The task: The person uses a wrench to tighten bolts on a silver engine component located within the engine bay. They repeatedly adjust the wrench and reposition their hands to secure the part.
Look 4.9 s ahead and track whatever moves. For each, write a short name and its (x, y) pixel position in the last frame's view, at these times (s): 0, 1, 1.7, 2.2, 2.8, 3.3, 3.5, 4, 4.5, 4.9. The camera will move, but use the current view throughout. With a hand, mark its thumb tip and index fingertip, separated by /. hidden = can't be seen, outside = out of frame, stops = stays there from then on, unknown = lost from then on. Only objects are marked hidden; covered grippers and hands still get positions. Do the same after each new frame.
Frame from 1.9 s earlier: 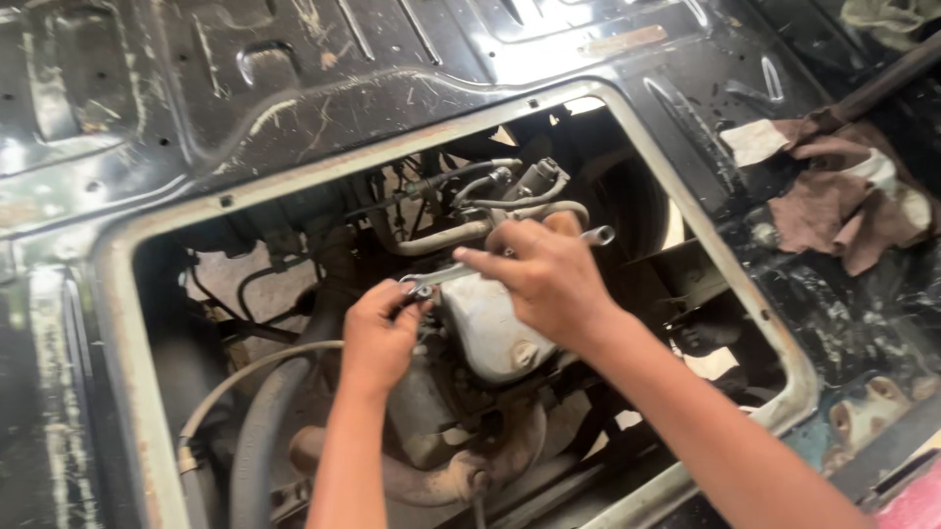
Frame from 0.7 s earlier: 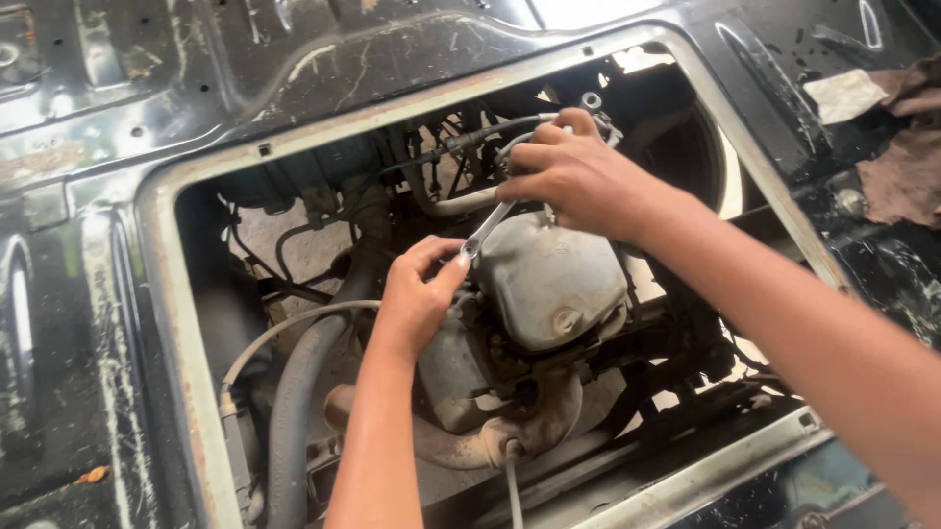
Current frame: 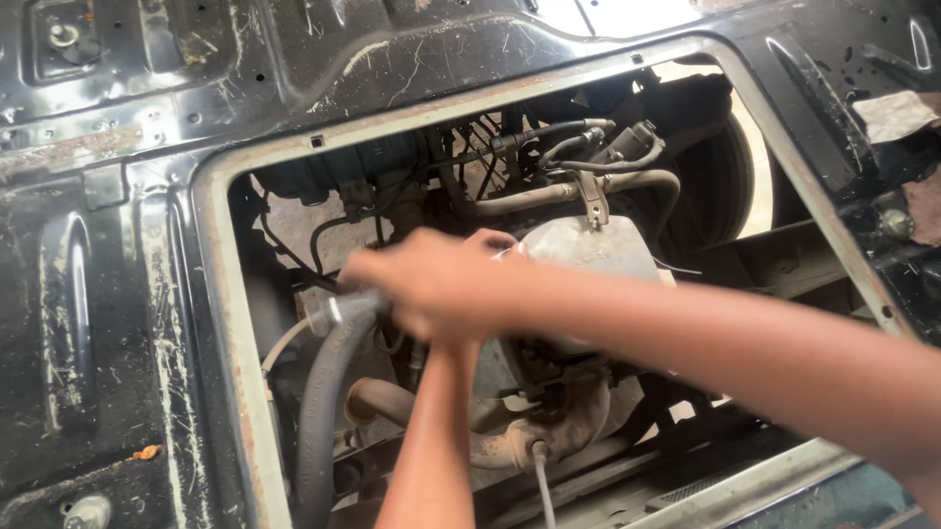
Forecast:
silver ring wrench: (412, 284) (548, 309) (646, 204) (630, 211) (579, 256) (582, 266) (564, 188) (436, 190) (536, 218) (608, 238)
left hand: (526, 251)/(525, 240) (490, 216)/(473, 239) (501, 246)/(491, 246) (505, 252)/(495, 250) (510, 259)/(503, 248) (500, 263)/(506, 250) (508, 261)/(503, 250) (509, 263)/(503, 256) (499, 258)/(505, 246) (503, 264)/(506, 246)
right hand: (399, 310)/(357, 291) (591, 332)/(619, 291) (654, 223)/(660, 225) (639, 232)/(643, 227) (593, 270)/(620, 266) (605, 279)/(631, 274) (584, 167)/(573, 162) (420, 194)/(409, 194) unknown

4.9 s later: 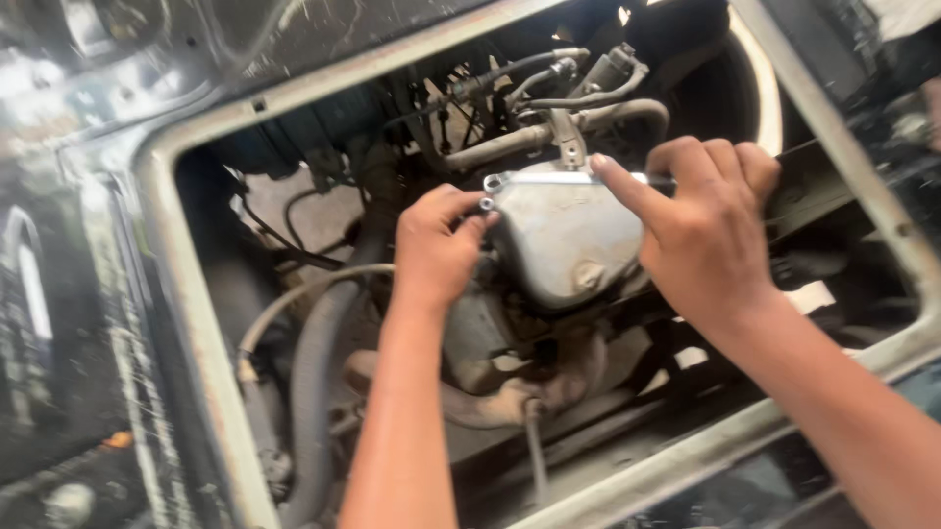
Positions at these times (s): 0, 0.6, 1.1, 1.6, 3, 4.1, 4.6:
silver ring wrench: (591, 179) (567, 203) (523, 114) (361, 268) (536, 304) (796, 108) (795, 110)
small metal tube socket: (487, 206) (481, 214) (488, 214) hidden (483, 214) (464, 205) (474, 204)
left hand: (484, 220)/(486, 201) (481, 220)/(487, 205) (489, 224)/(486, 213) (498, 221)/(483, 220) (491, 220)/(485, 206) (471, 208)/(467, 199) (479, 206)/(475, 195)
right hand: (644, 198)/(590, 176) (631, 212)/(567, 189) (530, 77)/(519, 80) (380, 279)/(355, 288) (502, 462)/(538, 385) (772, 80)/(774, 112) (767, 88)/(767, 106)

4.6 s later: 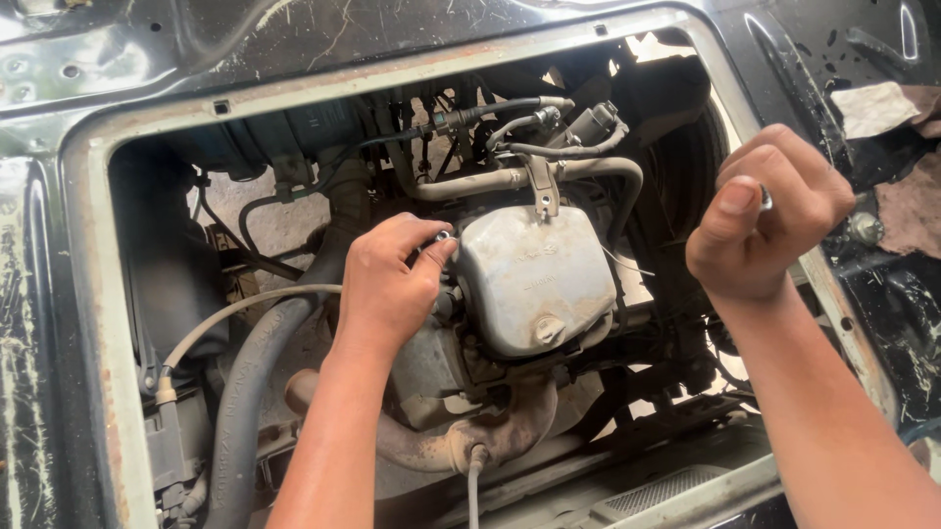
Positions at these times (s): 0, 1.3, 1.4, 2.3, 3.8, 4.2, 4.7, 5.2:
silver ring wrench: (762, 203) (762, 202) (765, 199) (764, 189) (778, 174) (778, 180) (767, 180) (778, 180)
left hand: (448, 241)/(445, 228) (459, 232)/(433, 255) (459, 232)/(432, 259) (461, 236)/(444, 236) (455, 233)/(429, 247) (452, 242)/(428, 248) (455, 245)/(435, 244) (458, 239)/(433, 252)
right hand: (739, 179)/(737, 192) (734, 174)/(729, 191) (736, 178)/(736, 168) (734, 165)/(725, 183) (758, 148)/(726, 196) (763, 151)/(729, 203) (755, 151)/(716, 202) (773, 138)/(722, 206)

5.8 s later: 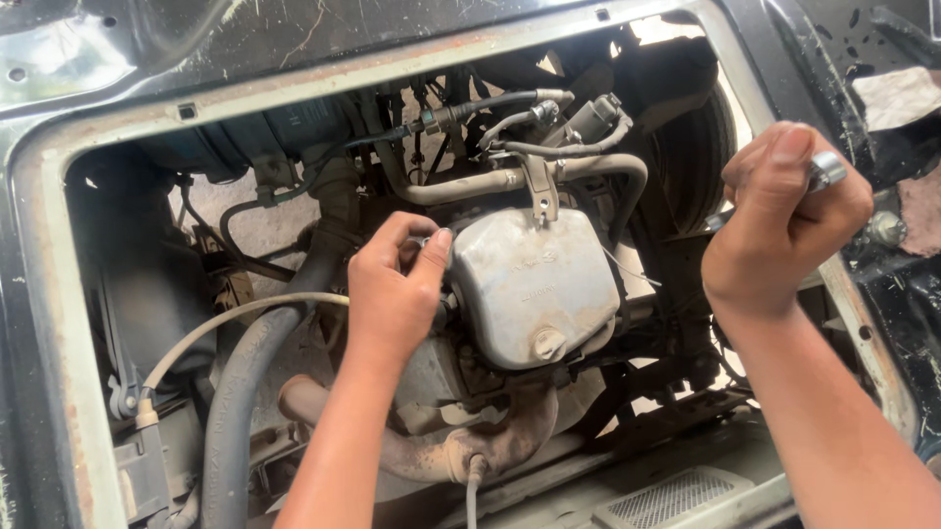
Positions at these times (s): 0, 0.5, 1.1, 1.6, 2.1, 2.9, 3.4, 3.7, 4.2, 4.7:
silver ring wrench: (779, 191) (769, 191) (763, 181) (758, 178) (745, 181) (752, 185) (757, 190) (750, 192) (756, 187) (747, 184)
small metal tube socket: (423, 244) (439, 242) (438, 241) (428, 243) (427, 247) (425, 255) (438, 259) (428, 255) (441, 253) (420, 253)
left hand: (443, 237)/(439, 240) (439, 247)/(439, 241) (446, 241)/(440, 241) (438, 244)/(425, 246) (446, 237)/(422, 256) (445, 250)/(418, 258) (455, 259)/(445, 246) (444, 253)/(425, 259) (454, 256)/(446, 241) (439, 234)/(408, 263)
right hand: (796, 137)/(736, 209) (778, 136)/(721, 208) (764, 122)/(715, 198) (747, 128)/(702, 201) (730, 133)/(694, 205) (733, 140)/(701, 209) (728, 145)/(702, 212) (721, 145)/(697, 204) (730, 141)/(699, 204) (722, 139)/(697, 210)

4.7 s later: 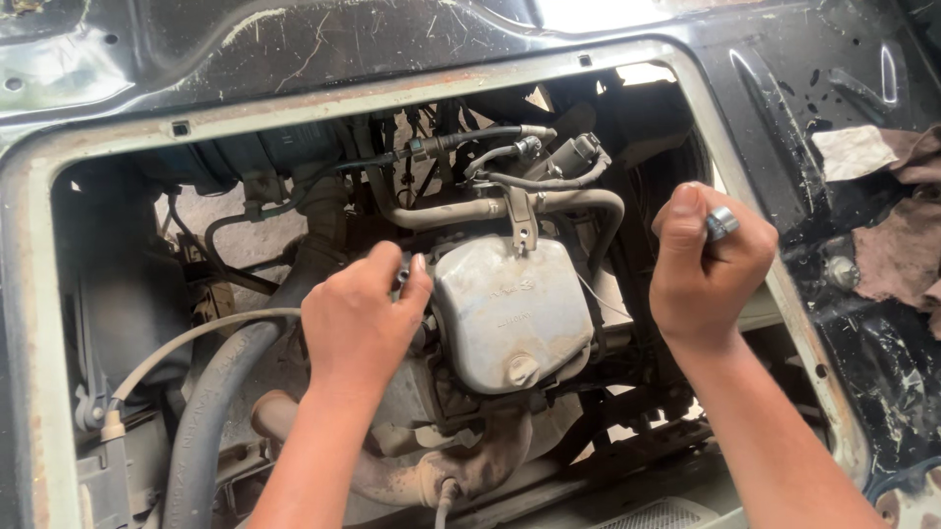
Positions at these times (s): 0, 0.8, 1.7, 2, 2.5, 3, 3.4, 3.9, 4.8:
silver ring wrench: (712, 229) (700, 240) (703, 233) (664, 248) (660, 245) (648, 248) (655, 246) (667, 236) (684, 228)
small metal tube socket: (403, 276) (413, 261) (395, 271) (364, 275) (335, 278) (379, 283) (415, 288) (426, 277) (431, 272)
left hand: (422, 258)/(390, 285) (431, 263)/(415, 267) (391, 233)/(376, 271) (337, 227)/(342, 274) (357, 259)/(346, 259) (406, 301)/(402, 274) (420, 296)/(418, 278) (423, 293)/(417, 281) (423, 295)/(424, 272)
right hand: (688, 186)/(667, 250) (671, 199)/(656, 250) (669, 194)/(655, 243) (631, 213)/(645, 263) (624, 211)/(640, 259) (614, 214)/(636, 258) (617, 211)/(638, 258) (629, 207)/(646, 258) (644, 197)/(643, 237)

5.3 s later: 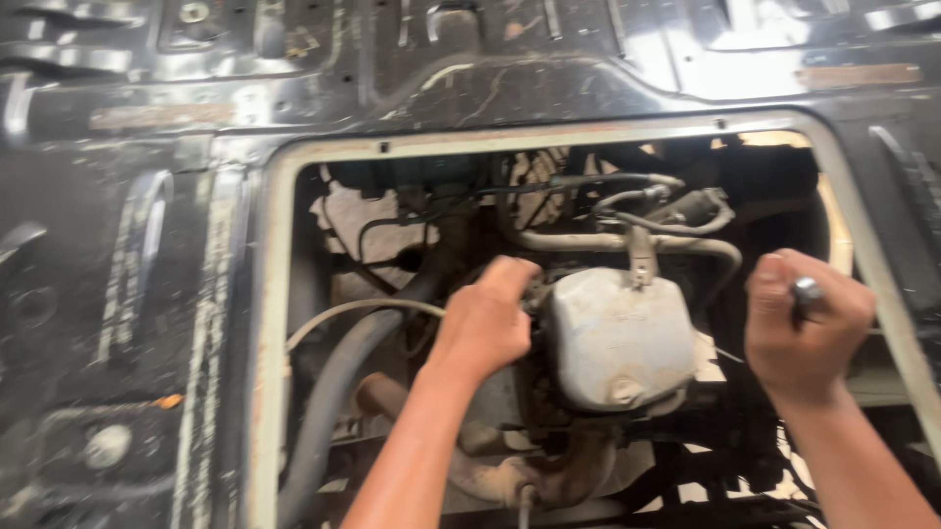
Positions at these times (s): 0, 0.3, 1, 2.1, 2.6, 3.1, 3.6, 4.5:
left hand: (519, 309)/(533, 272) (500, 258)/(495, 298) (520, 312)/(535, 258) (527, 314)/(542, 255) (527, 317)/(543, 251) (527, 318)/(540, 252) (531, 314)/(562, 254) (532, 316)/(533, 280)

